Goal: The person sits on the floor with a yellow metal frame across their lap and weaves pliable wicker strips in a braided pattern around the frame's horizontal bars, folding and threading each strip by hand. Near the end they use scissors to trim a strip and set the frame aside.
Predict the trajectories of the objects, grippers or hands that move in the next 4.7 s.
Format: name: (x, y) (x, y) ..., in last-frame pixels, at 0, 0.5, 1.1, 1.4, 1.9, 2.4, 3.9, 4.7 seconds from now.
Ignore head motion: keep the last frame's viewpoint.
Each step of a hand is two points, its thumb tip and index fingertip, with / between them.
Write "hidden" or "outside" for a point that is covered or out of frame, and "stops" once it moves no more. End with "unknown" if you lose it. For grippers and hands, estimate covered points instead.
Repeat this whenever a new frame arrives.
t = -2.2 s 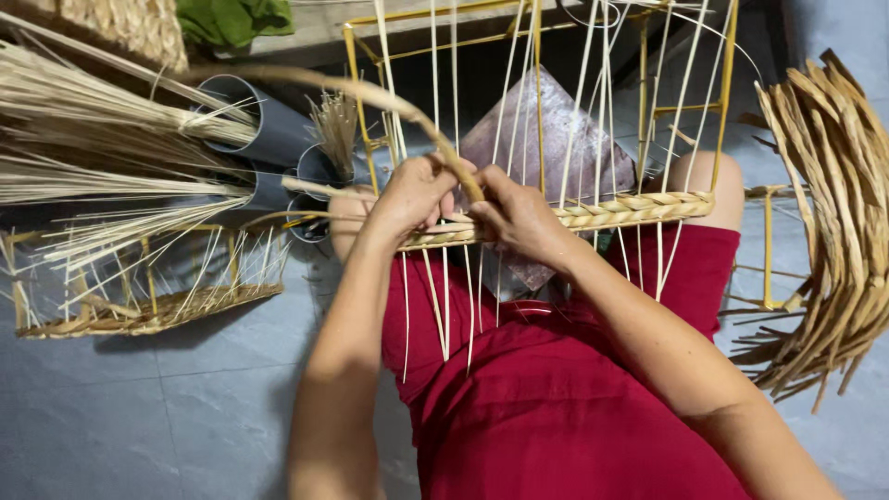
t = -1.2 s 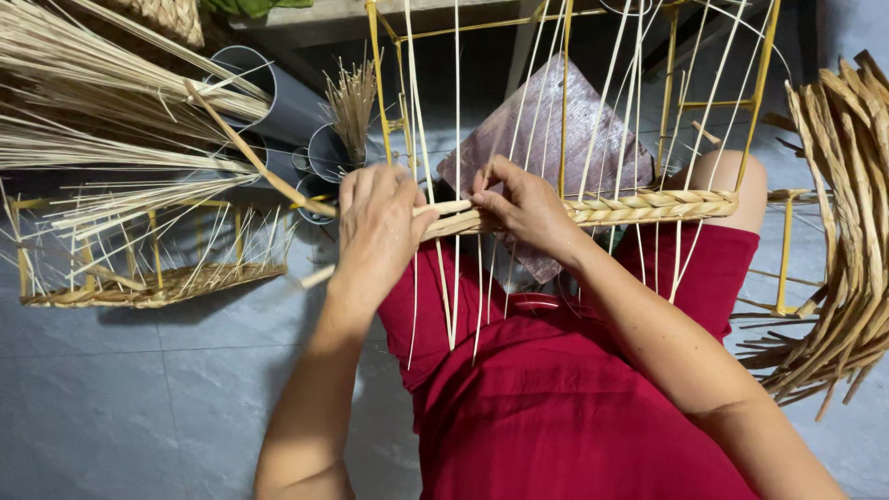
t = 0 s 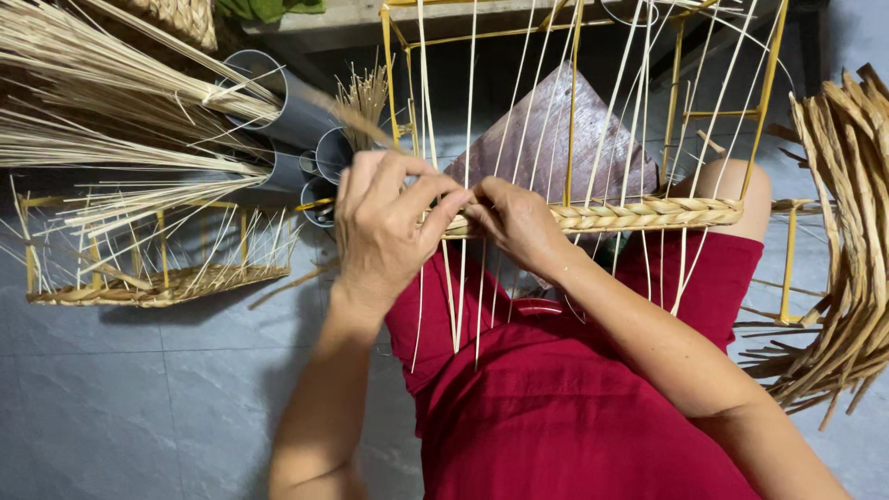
tan wicker weaving strips: (396, 174) (473, 149) (396, 204) (412, 240) (374, 244) (384, 152) (394, 255) (341, 232)
left hand: (453, 200)/(440, 186) (456, 163)/(462, 176) (431, 221)/(420, 192) (410, 235)/(408, 223) (427, 233)/(438, 215) (436, 204)/(426, 203) (386, 241)/(377, 243) (406, 215)/(401, 211)
right hand: (467, 209)/(479, 199) (481, 195)/(481, 190) (468, 212)/(457, 190) (465, 200)/(473, 199) (473, 190)/(474, 182) (445, 203)/(458, 197) (437, 198)/(450, 189) (421, 230)/(415, 210)

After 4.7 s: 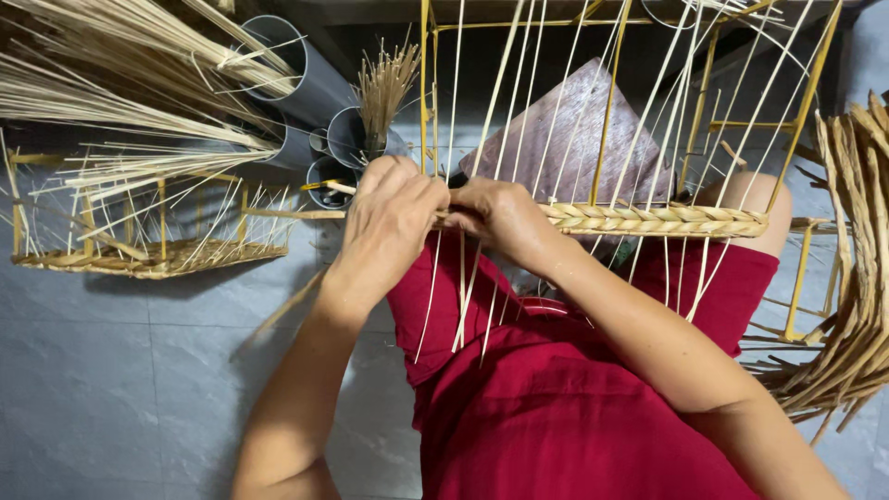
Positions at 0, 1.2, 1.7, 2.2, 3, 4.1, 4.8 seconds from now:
tan wicker weaving strips: (368, 217) (403, 195) (406, 236) (402, 214) (405, 121) (412, 147) (315, 202)
left hand: (439, 204)/(436, 200) (424, 204)/(423, 162) (387, 220)/(394, 215) (426, 229)/(437, 193) (418, 225)/(400, 213) (386, 189)/(397, 192) (424, 271)/(423, 251)
right hand: (447, 221)/(443, 200) (444, 200)/(449, 195) (442, 196)/(447, 194) (453, 177)/(451, 160) (434, 185)/(442, 164) (435, 169)/(430, 163) (413, 184)/(428, 181)

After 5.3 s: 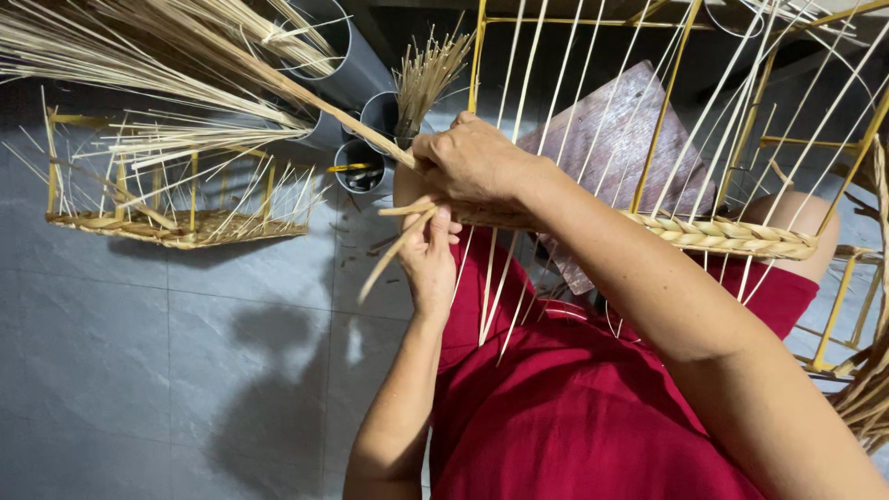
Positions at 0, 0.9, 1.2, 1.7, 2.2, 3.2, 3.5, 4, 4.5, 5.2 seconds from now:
tan wicker weaving strips: (364, 131) (371, 139) (368, 137) (369, 140) (574, 123) (508, 126) (574, 182) (540, 207) (534, 191) (530, 217)
left hand: (443, 210)/(440, 201) (451, 188)/(458, 181) (451, 199)/(463, 197) (449, 198)/(451, 178) (454, 199)/(463, 188) (469, 178)/(468, 175) (476, 184)/(480, 189) (468, 177)/(472, 179) (490, 191)/(488, 187) (487, 190)/(495, 190)
right hand: (430, 179)/(429, 164) (484, 177)/(486, 141) (474, 179)/(481, 147) (483, 187)/(483, 185) (492, 197)/(487, 185) (489, 190)/(494, 186) (526, 202)/(535, 168) (537, 220)/(559, 195) (513, 184)/(513, 168) (517, 203)/(530, 181)

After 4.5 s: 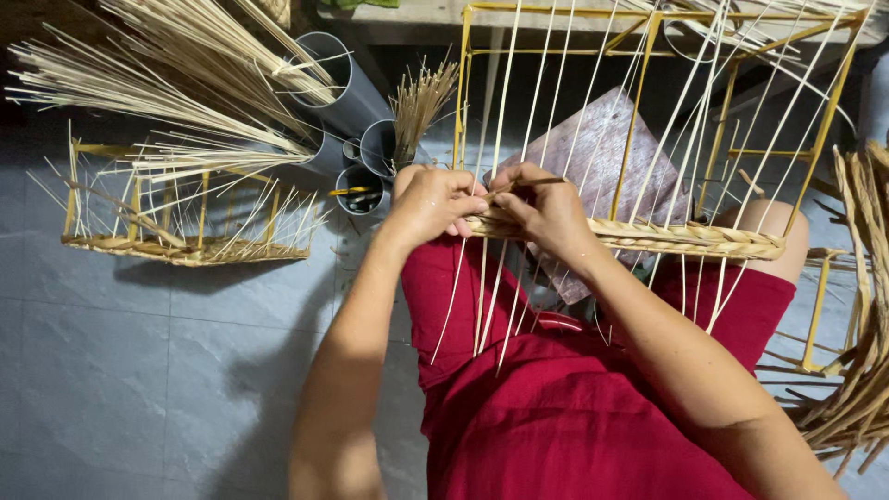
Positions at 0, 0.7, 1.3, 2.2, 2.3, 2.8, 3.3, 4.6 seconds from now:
tan wicker weaving strips: (521, 201) (517, 224) (504, 223) (532, 257) (534, 259) (555, 261) (561, 260) (563, 273)
left hand: (479, 202)/(478, 200) (477, 202)/(484, 202) (472, 185)/(475, 178) (449, 203)/(456, 206) (449, 202)/(449, 198) (520, 193)/(504, 202) (538, 198)/(524, 205) (610, 206)/(590, 201)
right hand: (501, 194)/(501, 181) (504, 209)/(514, 188) (509, 214)/(522, 210) (770, 243)/(768, 224) (767, 244)/(760, 226) (766, 242)/(763, 224) stops

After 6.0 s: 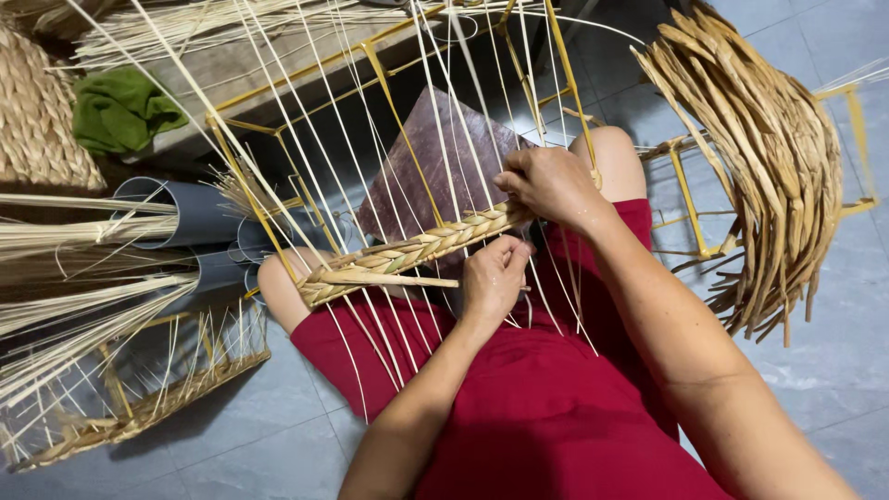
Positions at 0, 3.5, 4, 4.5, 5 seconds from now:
metal scissors: hidden hidden (624, 12) (590, 215) (568, 233)
left hand: (526, 243)/(529, 252) (343, 322)/(350, 319) (333, 325)/(340, 317) (457, 219)/(461, 205) (474, 206)/(470, 211)

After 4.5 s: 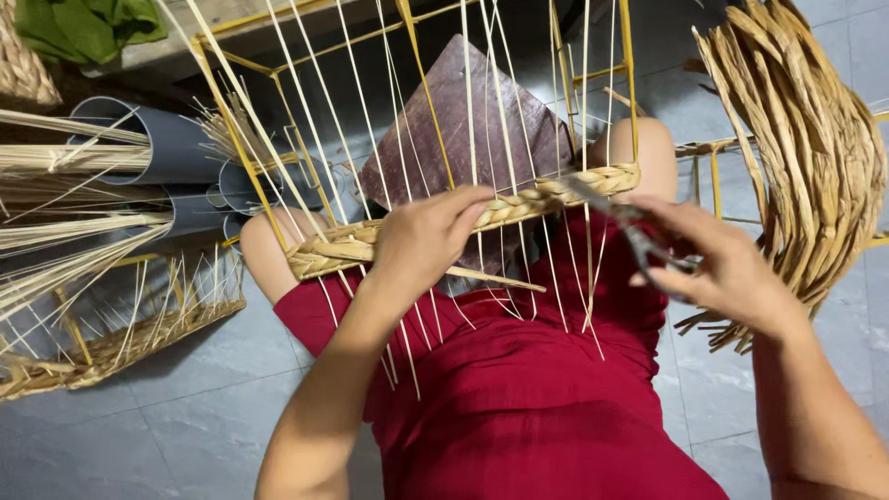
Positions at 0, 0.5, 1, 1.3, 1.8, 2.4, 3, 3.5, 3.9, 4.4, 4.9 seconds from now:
yellow metal frame with braided wicker: (443, 146) (440, 139) (441, 142) (442, 140) (448, 143) (451, 147) (456, 146) (454, 148) (455, 147) (436, 129) (428, 119)
tan wicker weaving strips: (438, 268) (438, 268) (438, 268) (438, 268) (438, 268) (438, 268) (438, 268) (438, 268) (428, 269) (427, 265) (416, 255)
metal scissors: (628, 225) (598, 239) (592, 237) (589, 237) (655, 226) (614, 240) (603, 234) (616, 261) (651, 221) (735, 35) outside
left hand: (482, 209)/(487, 193) (497, 192)/(491, 196) (500, 188)/(494, 193) (498, 181)/(490, 185) (474, 160)/(479, 156) (523, 216)/(519, 206) (530, 205)/(523, 205) (538, 285)/(546, 263) (507, 250)/(507, 235) (344, 262)/(343, 245) (279, 272)/(276, 262)
right hand: (647, 275)/(640, 198) (624, 284)/(614, 218) (617, 277)/(608, 219) (617, 276)/(598, 223) (673, 279)/(675, 214) (637, 276)/(630, 227) (634, 264)/(618, 222) (648, 289)/(631, 245) (676, 261)/(672, 210) (728, 81)/(757, 33) outside

